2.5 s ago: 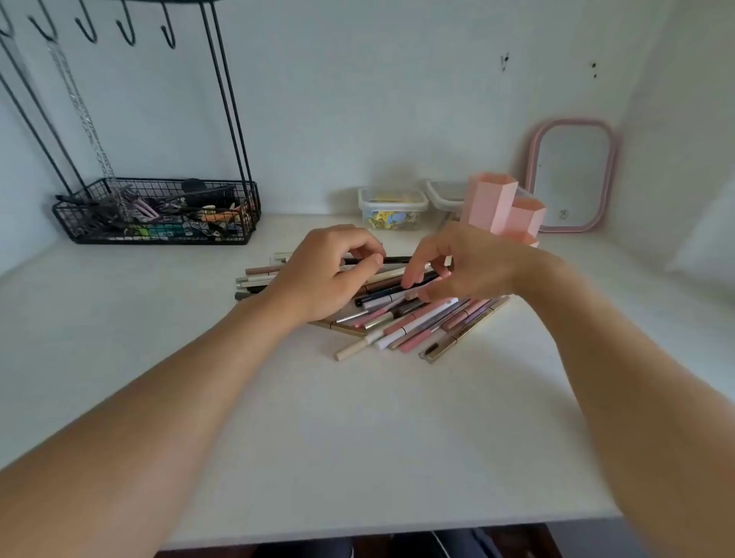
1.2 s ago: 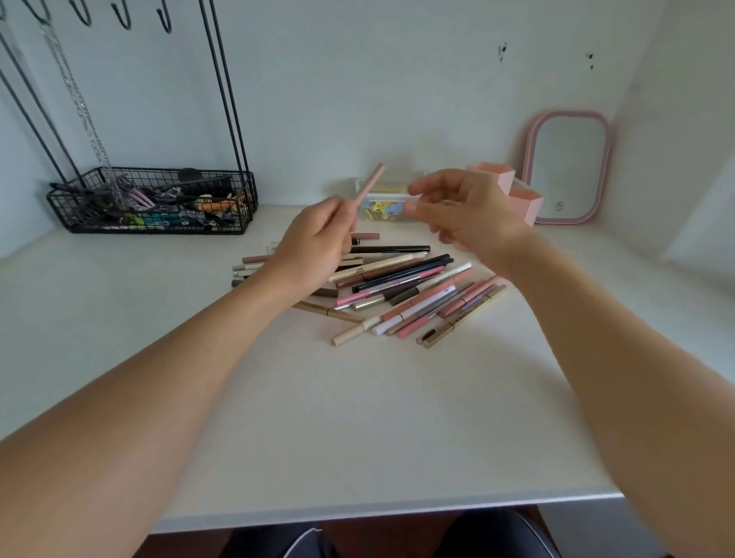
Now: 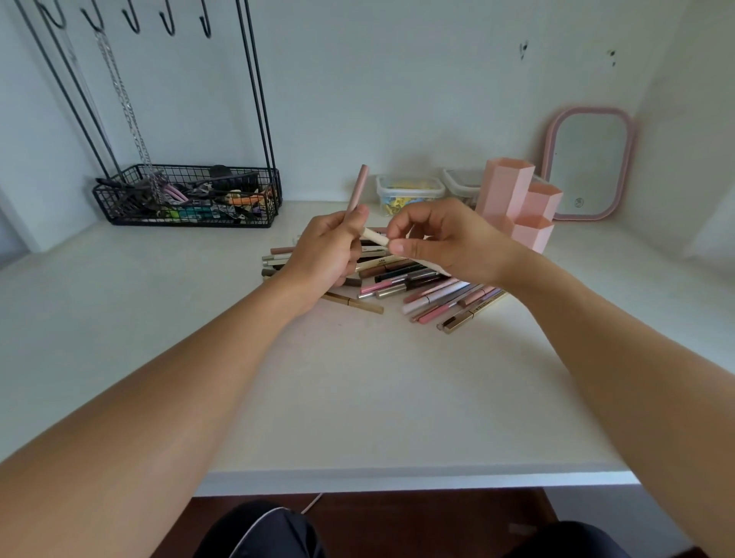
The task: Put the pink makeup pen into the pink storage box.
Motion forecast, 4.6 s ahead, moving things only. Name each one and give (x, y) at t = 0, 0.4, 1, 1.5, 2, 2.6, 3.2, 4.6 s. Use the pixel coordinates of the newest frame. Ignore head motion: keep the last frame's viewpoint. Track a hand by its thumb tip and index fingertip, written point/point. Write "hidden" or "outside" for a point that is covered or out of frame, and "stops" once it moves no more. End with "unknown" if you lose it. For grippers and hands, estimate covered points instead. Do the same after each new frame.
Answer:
dusty pink makeup pen: (351, 207) (350, 195) (394, 207) (345, 190) (358, 194) (353, 189) (384, 197) (365, 191)
beige and white makeup pen: (404, 251) (432, 203) (408, 199) (355, 179) (369, 183) (363, 177) (390, 203) (378, 164)
lilac-white makeup pen: (439, 297) (439, 297) (439, 297) (439, 297) (436, 296) (443, 279) (412, 207) (382, 198)
pink and silver makeup pen: (450, 304) (450, 304) (450, 304) (450, 304) (450, 304) (450, 304) (450, 304) (468, 281)
left hand: (365, 206)/(360, 236) (361, 195)/(369, 229) (409, 217)/(407, 243) (365, 199)/(362, 220) (378, 203)/(369, 232) (373, 193)/(365, 230) (399, 208)/(423, 228) (406, 209)/(376, 244)
right hand: (391, 248)/(391, 249) (433, 172)/(432, 183) (412, 187)/(412, 188) (428, 310)/(421, 299) (417, 299)/(414, 295) (421, 281)/(415, 277) (421, 179)/(416, 171) (435, 283)/(431, 283)

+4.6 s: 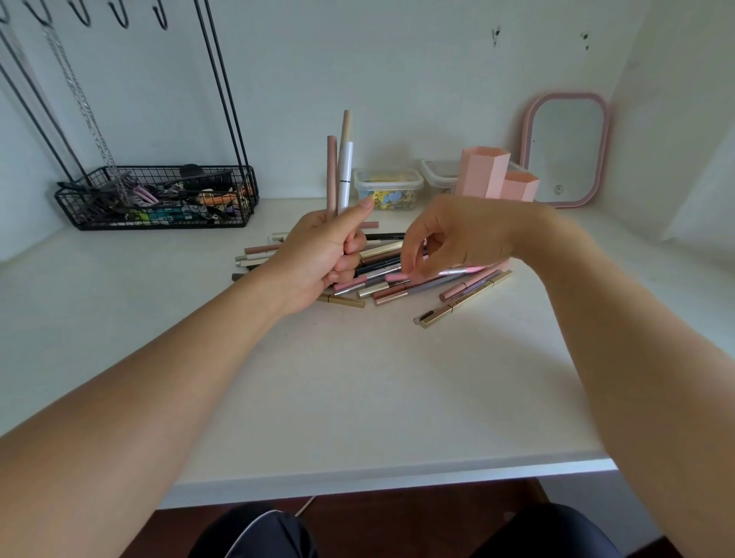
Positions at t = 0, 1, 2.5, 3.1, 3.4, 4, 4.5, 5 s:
dusty pink makeup pen: (332, 184) (322, 185) (360, 194) (360, 192) (325, 179) (331, 183) (353, 192) (354, 191)
beige and white makeup pen: (345, 155) (351, 170) hidden (370, 151) (370, 150) (368, 148) (367, 146) (363, 150)
lilac-white makeup pen: (345, 190) (333, 187) (372, 201) (371, 203) (342, 184) (351, 186) hidden hidden
pink and silver makeup pen: (442, 273) (351, 202) (372, 178) (373, 177) (336, 166) (343, 174) (368, 174) hidden
clear-capped makeup pen: (457, 298) (457, 298) (387, 200) (382, 189) (340, 166) (336, 171) (351, 175) (366, 179)
rose pink makeup pen: (472, 281) (472, 281) (472, 281) (472, 281) (472, 281) (448, 242) (378, 186) (370, 192)
left hand: (377, 202)/(346, 239) (385, 212)/(368, 237) (403, 215)/(399, 249) (401, 221)/(363, 254) (382, 213)/(360, 252) (380, 209)/(351, 240) (407, 221)/(386, 250) (399, 221)/(366, 249)
right hand: (410, 277)/(407, 277) (394, 245)/(390, 242) (405, 149)/(407, 152) (389, 164)/(384, 163) (448, 284)/(443, 275) (434, 237)/(427, 233) (387, 174)/(381, 173) (374, 194)/(380, 191)

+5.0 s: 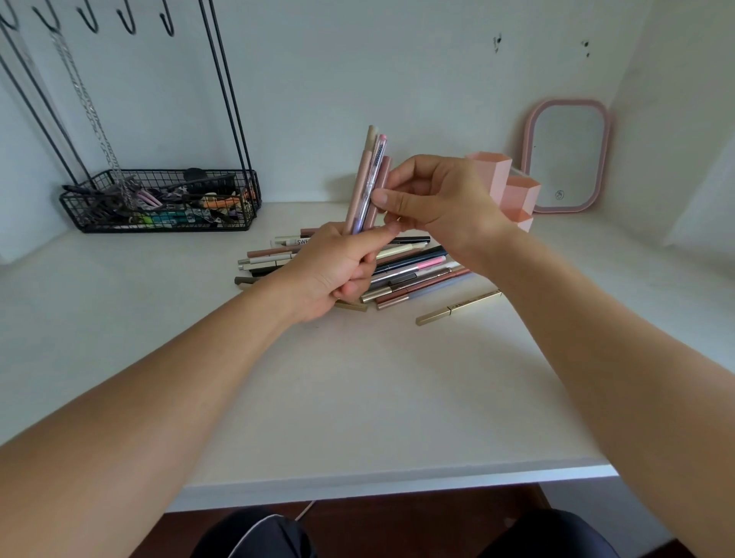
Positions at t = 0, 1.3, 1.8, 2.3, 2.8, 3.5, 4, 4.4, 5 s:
dusty pink makeup pen: (357, 196) (321, 184) (330, 189) (332, 198) (349, 196) (329, 185) (331, 193) (332, 195) (337, 191)
beige and white makeup pen: (366, 155) hidden hidden (350, 163) (341, 155) (329, 145) (331, 153) stops
pink and silver makeup pen: hidden hidden (338, 172) (340, 198) hidden hidden hidden hidden (350, 167)
clear-capped makeup pen: (370, 184) (329, 173) hidden hidden hidden hidden hidden hidden hidden
rose pink makeup pen: (377, 198) (337, 188) (347, 195) (352, 215) (364, 203) (346, 191) (345, 200) (349, 202) (357, 199)
slim gray and silver makeup pen: (424, 291) (425, 294) (400, 203) (386, 210) (372, 190) (349, 174) hidden hidden hidden
brown makeup pen with silver cap: (403, 285) (403, 285) (403, 285) (403, 285) (403, 285) (403, 285) (405, 288) (419, 288) (381, 202)
left hand: (402, 226)/(369, 253) (378, 206)/(348, 239) (384, 209)/(382, 245) (384, 206)/(401, 252) (401, 224)/(372, 255) (379, 200)/(353, 230) (379, 205)/(364, 234) (379, 212)/(356, 243) (395, 214)/(387, 228)
right hand: (377, 198)/(383, 196) (426, 304)/(422, 295) (403, 193)/(402, 203) (393, 195)/(385, 204) (379, 199)/(381, 217) (423, 297)/(419, 289) (412, 299)/(409, 287) (417, 303)/(407, 287) (383, 210)/(384, 201)

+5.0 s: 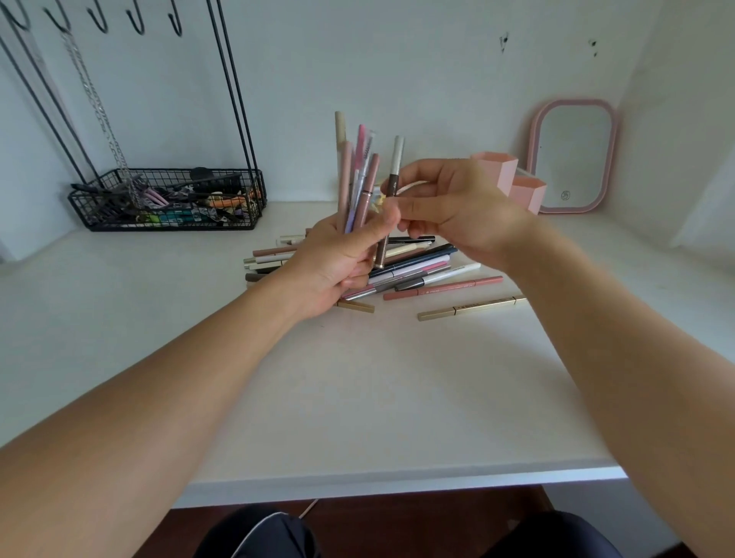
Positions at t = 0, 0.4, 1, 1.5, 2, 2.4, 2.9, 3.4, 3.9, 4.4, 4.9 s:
dusty pink makeup pen: (343, 191) (353, 196) (316, 185) (326, 189) (340, 190) (343, 195) (304, 179) (311, 182) (342, 190) (349, 189) (304, 180)
beige and white makeup pen: (341, 150) (360, 144) hidden hidden (339, 132) (342, 136) hidden hidden hidden hidden hidden
rose pink makeup pen: (365, 198) (372, 201) (332, 188) (344, 191) (367, 197) (361, 204) (320, 182) (329, 185) (361, 199) (361, 199) (322, 181)
brown makeup pen with silver cap: (388, 201) (376, 221) (346, 190) (354, 193) (376, 188) hidden hidden hidden (374, 192) (371, 191) (331, 176)
white makeup pen with gray cap: (438, 276) (438, 276) (436, 277) (430, 240) (386, 203) (371, 220) (333, 175) (342, 176) hidden hidden hidden
navy makeup pen: (411, 260) (411, 260) (411, 260) (411, 260) (411, 260) (411, 260) (400, 264) (411, 219) (377, 215) (375, 212) (339, 184)
left hand: (402, 214)/(392, 228) (409, 240)/(389, 254) (379, 190)/(371, 230) (390, 203)/(368, 234) (407, 220)/(394, 242) (405, 236)/(392, 249) (361, 200)/(342, 225) (369, 195)/(360, 229) (408, 228)/(389, 244) (401, 219)/(380, 248) (377, 200)/(352, 226)
right hand: (389, 210)/(390, 201) (374, 229)/(378, 222) (438, 282)/(432, 275) (430, 240)/(427, 240) (389, 203)/(390, 190) (375, 216)/(374, 212) (409, 271)/(399, 258) (407, 219)/(405, 217) (383, 201)/(383, 190) (386, 199)/(382, 189) (409, 282)/(405, 276)

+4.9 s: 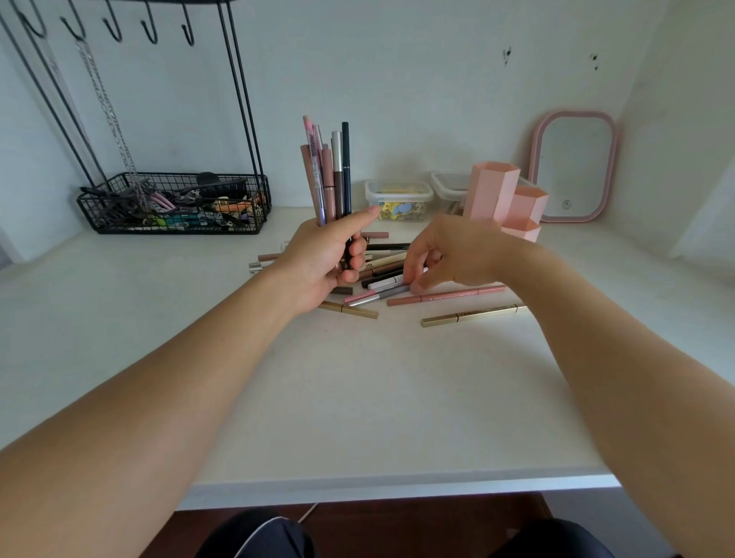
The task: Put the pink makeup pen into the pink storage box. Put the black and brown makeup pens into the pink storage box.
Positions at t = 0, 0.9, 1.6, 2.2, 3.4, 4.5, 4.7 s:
dusty pink makeup pen: (311, 188) (338, 192) hidden hidden hidden hidden hidden
rose pink makeup pen: (328, 189) (359, 202) hidden hidden hidden hidden hidden
brown makeup pen with silver cap: (339, 184) (370, 195) hidden hidden hidden hidden hidden
navy makeup pen: (347, 193) (379, 191) (443, 191) (550, 186) (583, 168) (555, 186) (555, 186)
slim gray makeup pen: (400, 291) (386, 200) hidden hidden hidden hidden hidden
left hand: (382, 208)/(357, 233) (415, 247)/(385, 243) (420, 255)/(414, 246) (378, 196)/(397, 201) (391, 215)/(408, 227) (344, 240)/(353, 236) (352, 250)/(350, 238)
right hand: (412, 289)/(408, 282) (385, 213)/(383, 216) (383, 176)/(388, 210) (506, 180)/(517, 189) (534, 172)/(538, 186) (392, 276)/(385, 272) (392, 277)/(383, 272)

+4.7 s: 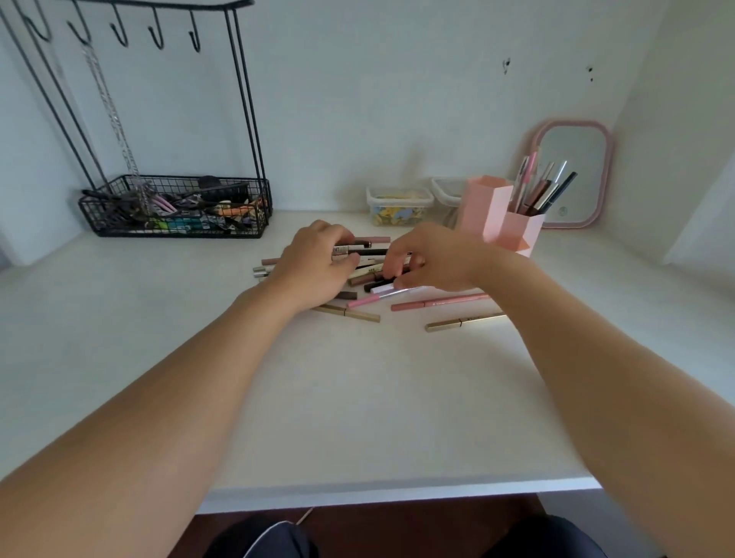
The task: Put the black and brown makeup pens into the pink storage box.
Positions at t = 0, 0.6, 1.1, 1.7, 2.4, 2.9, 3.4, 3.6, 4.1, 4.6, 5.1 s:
black makeup pen: (393, 280) (399, 279) (393, 212) (340, 203) (351, 212) (348, 197) (281, 180) (279, 177) (319, 186) (324, 192) hidden
black makeup pen: hidden hidden (417, 276) (418, 276) (400, 199) (356, 196) (290, 182) (289, 179) (330, 185) (337, 189) hidden
slim black makeup pen: hidden hidden (398, 254) (398, 254) (398, 254) (398, 254) (372, 246) (372, 239) (340, 191) (322, 194) hidden
left hand: (356, 255)/(354, 243) (357, 235)/(361, 229) (393, 231)/(395, 230) (350, 210)/(358, 235) (375, 213)/(370, 229) (365, 214)/(367, 234) (285, 181)/(314, 217) (284, 184)/(315, 214) (356, 228)/(346, 220) (344, 221)/(356, 218) (285, 199)/(271, 213)
right hand: (396, 283)/(386, 277) (397, 284)/(393, 277) (400, 186)/(399, 180) (434, 271)/(428, 271) (401, 209)/(399, 210) (379, 216)/(377, 217) (391, 249)/(384, 245) (390, 248)/(387, 245) (352, 195)/(358, 207) (347, 196)/(342, 199) (338, 227)/(339, 220)

